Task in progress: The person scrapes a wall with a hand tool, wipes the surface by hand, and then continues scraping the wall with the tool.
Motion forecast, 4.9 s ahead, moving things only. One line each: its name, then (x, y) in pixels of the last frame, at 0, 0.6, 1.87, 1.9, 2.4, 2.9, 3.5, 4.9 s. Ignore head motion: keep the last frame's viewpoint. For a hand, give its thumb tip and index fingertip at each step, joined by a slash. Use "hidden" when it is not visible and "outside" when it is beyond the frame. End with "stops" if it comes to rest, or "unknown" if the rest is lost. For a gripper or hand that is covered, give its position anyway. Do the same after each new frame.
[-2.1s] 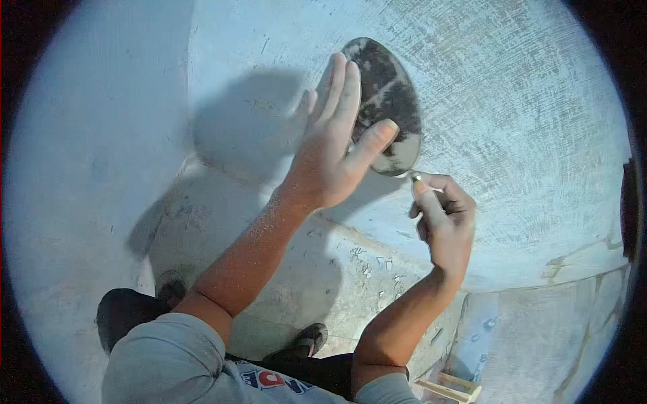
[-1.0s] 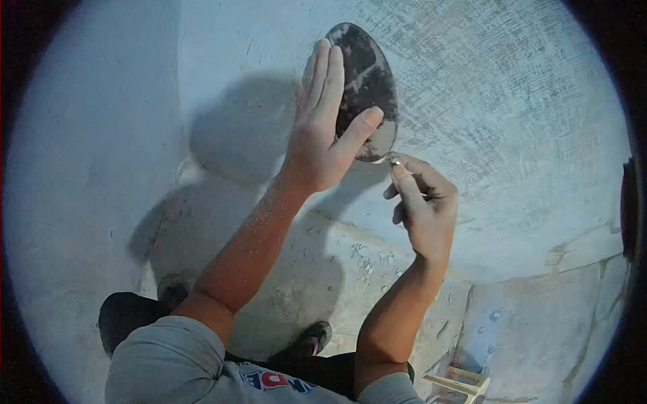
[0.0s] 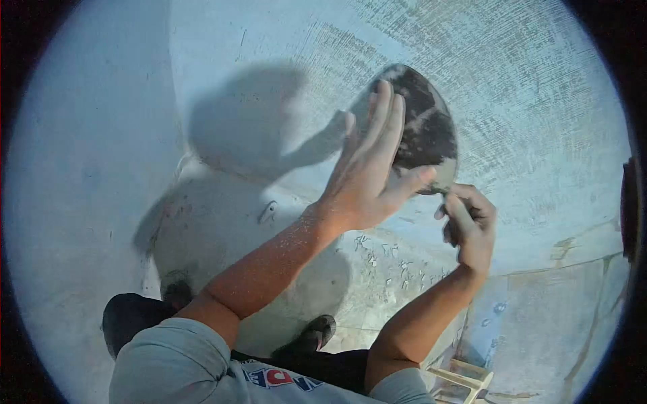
oval metal trowel with wooden handle: (425, 132) (409, 99) (436, 105) (444, 110) (400, 80) (386, 70) (380, 67) (409, 101)
left hand: (430, 180)/(392, 100) (416, 132)/(378, 51) (435, 150)/(406, 61) (443, 161)/(419, 71) (414, 126)/(369, 40) (401, 110)/(354, 28) (395, 107)/(347, 27) (402, 135)/(364, 58)
right hand: (447, 196)/(442, 185) (429, 176)/(424, 167) (446, 172)/(444, 164) (454, 176)/(451, 169) (428, 157)/(429, 148) (414, 155)/(418, 144) (405, 151)/(407, 143) (438, 169)/(436, 165)

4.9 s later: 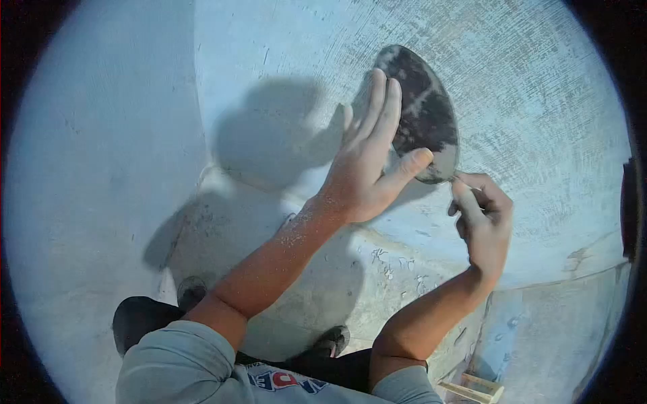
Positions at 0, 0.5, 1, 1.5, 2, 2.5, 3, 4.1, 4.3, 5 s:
oval metal trowel with wooden handle: (423, 118) (390, 102) (455, 143) (439, 138) (446, 136) (435, 132) (445, 126) (465, 146) (449, 130) (466, 143)
left hand: (416, 150)/(380, 77) (414, 140)/(366, 69) (452, 186)/(426, 108) (441, 175)/(409, 103) (446, 175)/(416, 97) (444, 175)/(406, 94) (453, 178)/(417, 88) (469, 205)/(454, 119) (461, 188)/(442, 100) (471, 193)/(460, 108)
right hand: (450, 183)/(449, 179) (419, 173)/(417, 167) (470, 200)/(467, 196) (456, 195)/(452, 195) (462, 195)/(455, 195) (457, 192)/(455, 190) (460, 190)/(456, 190) (473, 200)/(464, 201) (457, 193)/(448, 196) (471, 197)/(460, 204)

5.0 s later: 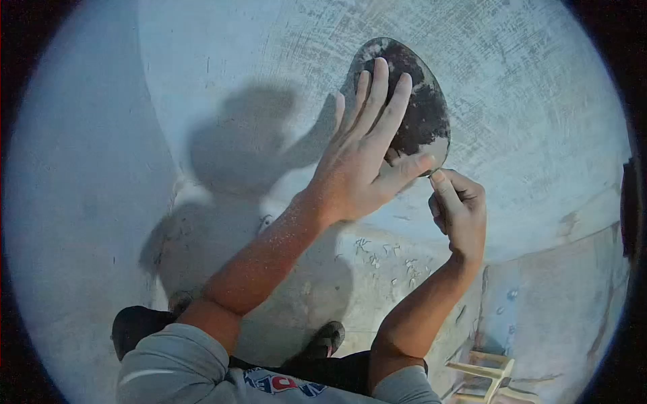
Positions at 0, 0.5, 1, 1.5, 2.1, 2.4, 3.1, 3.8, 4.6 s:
oval metal trowel with wooden handle: (418, 115) (406, 117) (388, 113) (354, 93) (372, 87) (381, 89) (368, 78) (380, 66) (532, 82)
left hand: (428, 167)/(403, 80) (411, 159)/(385, 74) (404, 153)/(368, 70) (381, 129)/(337, 51) (369, 102)/(331, 32) (391, 105)/(361, 44) (390, 112)/(354, 28) (398, 111)/(371, 18) (404, 106)/(399, 42)
right hand: (434, 172)/(424, 181) (421, 169)/(413, 178) (411, 168)/(402, 175) (381, 156)/(375, 160) (397, 154)/(393, 166) (392, 162)/(386, 170) (386, 149)/(380, 154) (394, 143)/(386, 159) (504, 158)/(480, 153)

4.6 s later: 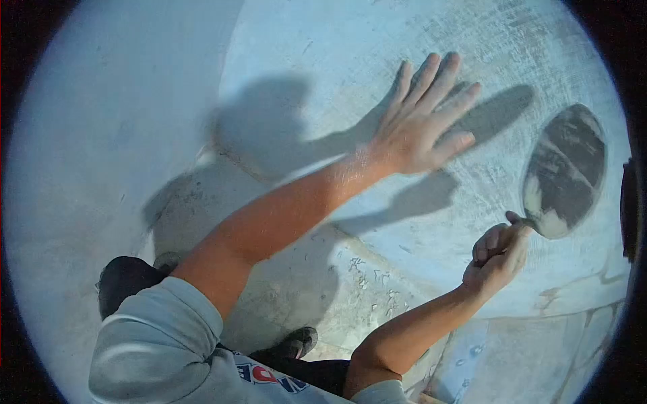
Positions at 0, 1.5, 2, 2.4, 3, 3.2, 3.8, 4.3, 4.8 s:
oval metal trowel with wooden handle: (564, 172) (583, 297) (543, 320) (527, 339) (556, 274) (556, 267) (555, 238) (583, 226) (542, 184)
left hand: (462, 155)/(480, 105) (478, 115)/(508, 92) (502, 164)/(519, 148) (578, 135)/(589, 112) (389, 228)/(380, 221) (413, 169)/(421, 165) (431, 149)/(461, 127) (388, 66)/(357, 19) (328, 90)/(310, 100)
right hand: (525, 223)/(506, 214) (565, 291)/(570, 268) (536, 308)/(543, 295) (526, 327)/(536, 316) (541, 274)/(536, 267) (534, 251)/(528, 243) (549, 243)/(545, 223) (553, 252)/(549, 236) (522, 249)/(514, 262)

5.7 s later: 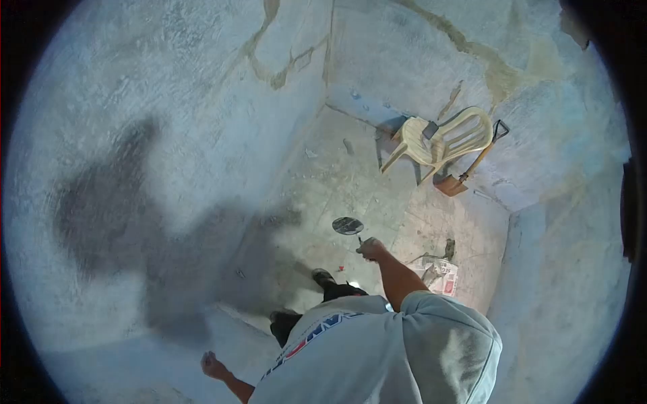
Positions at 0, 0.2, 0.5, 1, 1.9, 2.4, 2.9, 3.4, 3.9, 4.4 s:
oval metal trowel with wooden handle: (348, 226) (368, 232) (386, 243) (317, 192) (278, 221) (332, 252) (312, 223) (284, 223) (242, 276) (213, 280)
left hand: (208, 351)/(210, 352) (249, 355)/(247, 355) (267, 362)/(265, 362) (267, 356)/(268, 363) (266, 359)/(265, 358) (237, 343)/(239, 343) (241, 326)/(240, 329) (258, 349)/(257, 350) (245, 322)/(246, 321) (217, 273)/(207, 283)
right hand: (357, 250)/(361, 254) (376, 254)/(382, 257) (379, 265)/(383, 268) (325, 223)/(329, 226) (291, 236)/(297, 239) (342, 256)/(339, 255) (325, 224)/(323, 225) (295, 220)/(298, 220) (256, 265)/(254, 262) (230, 269)/(225, 268)

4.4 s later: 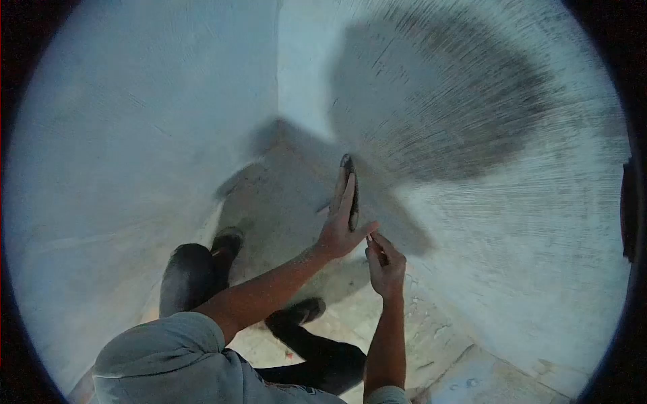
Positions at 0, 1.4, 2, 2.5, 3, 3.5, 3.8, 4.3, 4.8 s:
oval metal trowel with wooden handle: (352, 196) (353, 186) (352, 181) (350, 179) (333, 159) (348, 175) (329, 158) (345, 171) (334, 160)
left hand: (374, 223)/(352, 178) (347, 201)/(345, 169) (353, 205)/(346, 165) (348, 196)/(340, 161) (339, 180)/(326, 145) (349, 193)/(339, 157) (334, 180)/(321, 145) (343, 189)/(330, 153) (337, 182)/(324, 146)
right hand: (369, 252)/(372, 236) (355, 222)/(360, 225) (356, 223)/(360, 223) (355, 217)/(359, 218) (344, 207)/(351, 205) (354, 215)/(358, 217) (342, 205)/(348, 204) (350, 211)/(356, 208) (345, 211)/(350, 210)

